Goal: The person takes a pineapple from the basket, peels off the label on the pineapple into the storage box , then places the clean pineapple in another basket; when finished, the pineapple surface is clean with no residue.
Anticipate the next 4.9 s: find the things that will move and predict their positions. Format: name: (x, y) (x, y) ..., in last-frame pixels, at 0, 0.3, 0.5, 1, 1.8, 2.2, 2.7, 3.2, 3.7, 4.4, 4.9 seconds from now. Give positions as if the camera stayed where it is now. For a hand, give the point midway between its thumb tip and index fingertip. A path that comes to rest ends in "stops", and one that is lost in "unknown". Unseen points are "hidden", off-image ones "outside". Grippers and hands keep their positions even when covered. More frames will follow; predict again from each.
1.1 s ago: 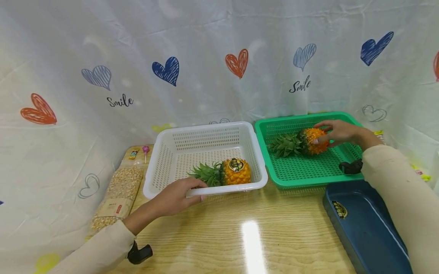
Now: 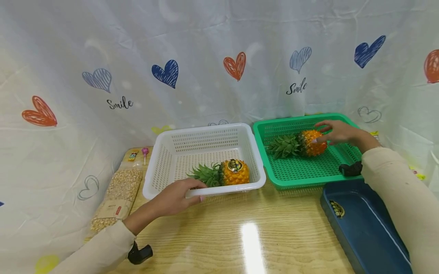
left hand: (205, 195) (205, 195) (205, 195) (204, 193) (184, 181) (168, 176) (159, 177) stops
right hand: (312, 134) (312, 128) (310, 126) (300, 125) (278, 144) (266, 153) (248, 157) (228, 159) (222, 160) (220, 167) (221, 171)

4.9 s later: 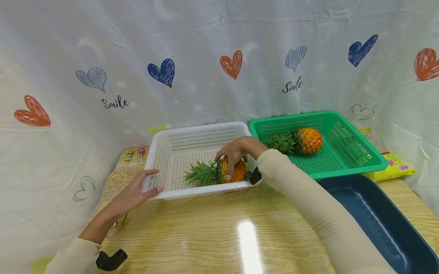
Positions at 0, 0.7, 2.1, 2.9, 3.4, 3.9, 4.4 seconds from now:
yellow-orange pineapple with green crown: (222, 172) (222, 172) (220, 169) (221, 162) (227, 162) (232, 159) (239, 164)
right hand: (218, 170) (218, 170) (216, 166) (217, 159) (223, 159) (228, 156) (236, 160)

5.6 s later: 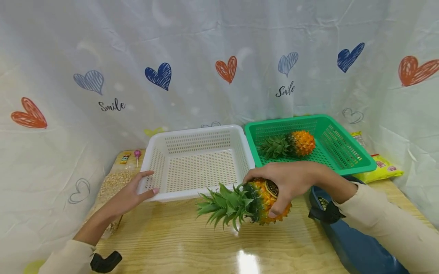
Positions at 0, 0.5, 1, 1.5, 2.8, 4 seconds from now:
yellow-orange pineapple with green crown: (255, 203) (256, 225) (250, 227) (245, 230) stops
left hand: (154, 179) (154, 180) (153, 180) (153, 179) (147, 180) (224, 221)
right hand: (253, 197) (253, 221) (247, 227) (244, 228) (243, 228) (244, 224)

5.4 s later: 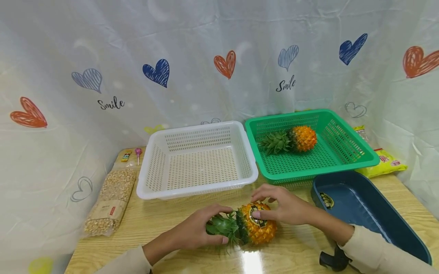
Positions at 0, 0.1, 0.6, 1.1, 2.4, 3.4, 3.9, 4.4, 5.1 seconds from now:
round black and gold label: (257, 217) (257, 217) (257, 217) (258, 216) (257, 216) (259, 213) (275, 209) (295, 205) (322, 198)
right hand: (250, 208) (250, 209) (250, 210) (251, 210) (253, 212) (260, 211) (276, 206) (298, 202) (324, 194)

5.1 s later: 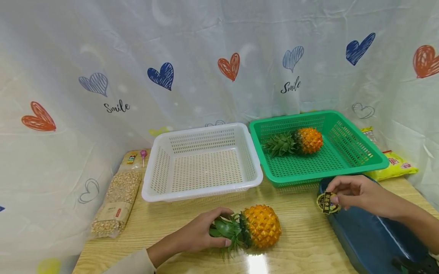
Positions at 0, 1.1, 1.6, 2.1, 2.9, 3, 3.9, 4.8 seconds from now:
round black and gold label: (328, 202) (350, 215) (352, 220) stops
right hand: (331, 197) (350, 209) (351, 215) (353, 213) (323, 201) (315, 202) (275, 209) (250, 219)

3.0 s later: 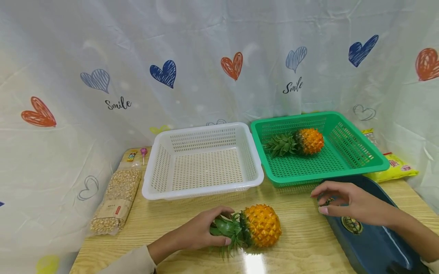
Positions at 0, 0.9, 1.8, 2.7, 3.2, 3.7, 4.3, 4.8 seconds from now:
yellow-orange pineapple with green crown: (251, 227) (251, 227) (251, 227) (251, 227) (256, 227) (268, 227) (289, 211) (304, 189)
left hand: (232, 225) (232, 225) (232, 225) (232, 224) (229, 224) (220, 217) (207, 207) (197, 188)
right hand: (316, 202) (276, 209) (251, 219) (249, 224) (255, 224) (269, 222) (292, 204) (305, 184)

